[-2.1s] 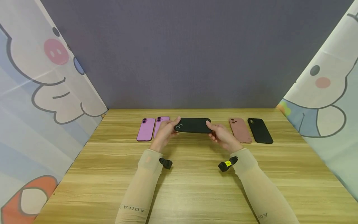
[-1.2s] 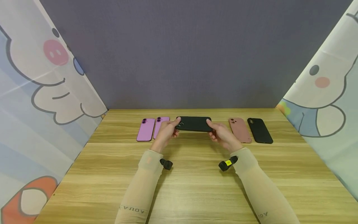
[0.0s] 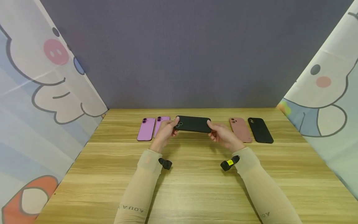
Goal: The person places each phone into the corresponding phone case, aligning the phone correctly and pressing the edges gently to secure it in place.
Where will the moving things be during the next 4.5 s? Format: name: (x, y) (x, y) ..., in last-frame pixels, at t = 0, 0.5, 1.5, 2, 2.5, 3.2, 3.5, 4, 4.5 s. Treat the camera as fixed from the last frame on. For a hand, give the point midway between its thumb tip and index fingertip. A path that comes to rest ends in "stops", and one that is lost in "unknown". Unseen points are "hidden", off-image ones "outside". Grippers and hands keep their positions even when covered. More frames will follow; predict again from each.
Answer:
left hand: (179, 122) (179, 122) (178, 119) (183, 123) (181, 121) (184, 123) (184, 124) (187, 125) (187, 125)
right hand: (207, 126) (209, 127) (206, 127) (207, 126) (205, 130) (198, 128) stops

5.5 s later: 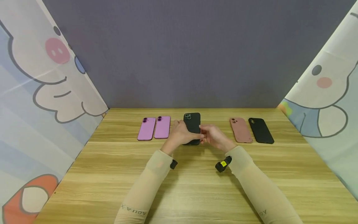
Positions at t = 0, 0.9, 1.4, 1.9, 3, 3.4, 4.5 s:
phone in black case: (192, 128) (191, 129) (191, 128) (189, 127) (186, 127) stops
left hand: (193, 130) (190, 130) (192, 130) (188, 126) (186, 126) stops
right hand: (200, 130) (197, 133) (200, 131) (205, 131) (222, 130) (225, 128) (238, 123)

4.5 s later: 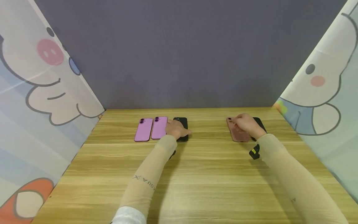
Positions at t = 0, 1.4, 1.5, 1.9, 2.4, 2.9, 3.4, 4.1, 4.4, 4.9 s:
left hand: (182, 128) (182, 130) (182, 130) (182, 130) (182, 130) (182, 130) (182, 131) (168, 125) (161, 127) (162, 128)
right hand: (234, 123) (254, 125) (255, 126) (255, 127) (259, 129) stops

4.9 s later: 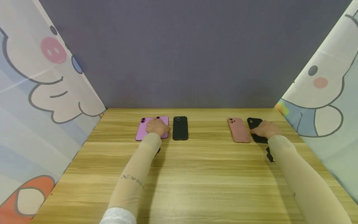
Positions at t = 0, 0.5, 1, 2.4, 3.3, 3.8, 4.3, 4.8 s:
purple phone: (162, 127) (162, 127) (162, 127) (163, 126) (164, 126) (165, 124) (166, 124) (169, 124)
black phone case: (258, 130) (259, 130) (259, 130) (258, 131) (257, 129) (254, 127) (248, 125) (242, 123)
left hand: (163, 128) (162, 127) (161, 128) (156, 126) (154, 125) (154, 125) (153, 122) (158, 125)
right hand: (260, 131) (261, 131) (262, 130) (262, 129) (261, 128) (256, 128) (249, 128) (243, 127)

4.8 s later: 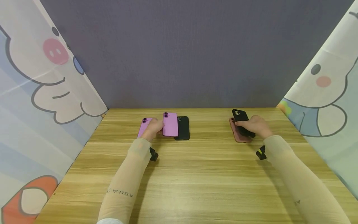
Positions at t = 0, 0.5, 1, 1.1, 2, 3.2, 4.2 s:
purple phone: (171, 124) (174, 124) (174, 123) (175, 124) (180, 124) (182, 123) (186, 123)
black phone case: (243, 123) (237, 121) (232, 121) (231, 121) (224, 120) (212, 121) (207, 121)
left hand: (160, 125) (165, 125) (166, 123) (167, 124) (172, 125) (173, 125) (178, 126)
right hand: (245, 127) (239, 126) (234, 126) (233, 126) (225, 125) (212, 126) (208, 122)

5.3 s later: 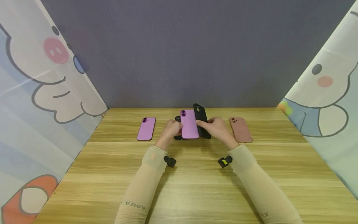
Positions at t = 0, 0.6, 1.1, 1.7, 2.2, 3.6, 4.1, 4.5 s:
purple phone: (189, 124) (190, 124) (191, 125) (190, 125) (189, 125) (187, 126) (191, 115) (191, 115)
black phone case: (202, 121) (200, 123) (199, 124) (199, 124) (198, 124) stops
left hand: (183, 126) (185, 126) (186, 127) (187, 127) (187, 128) (188, 128) (189, 126) (192, 128)

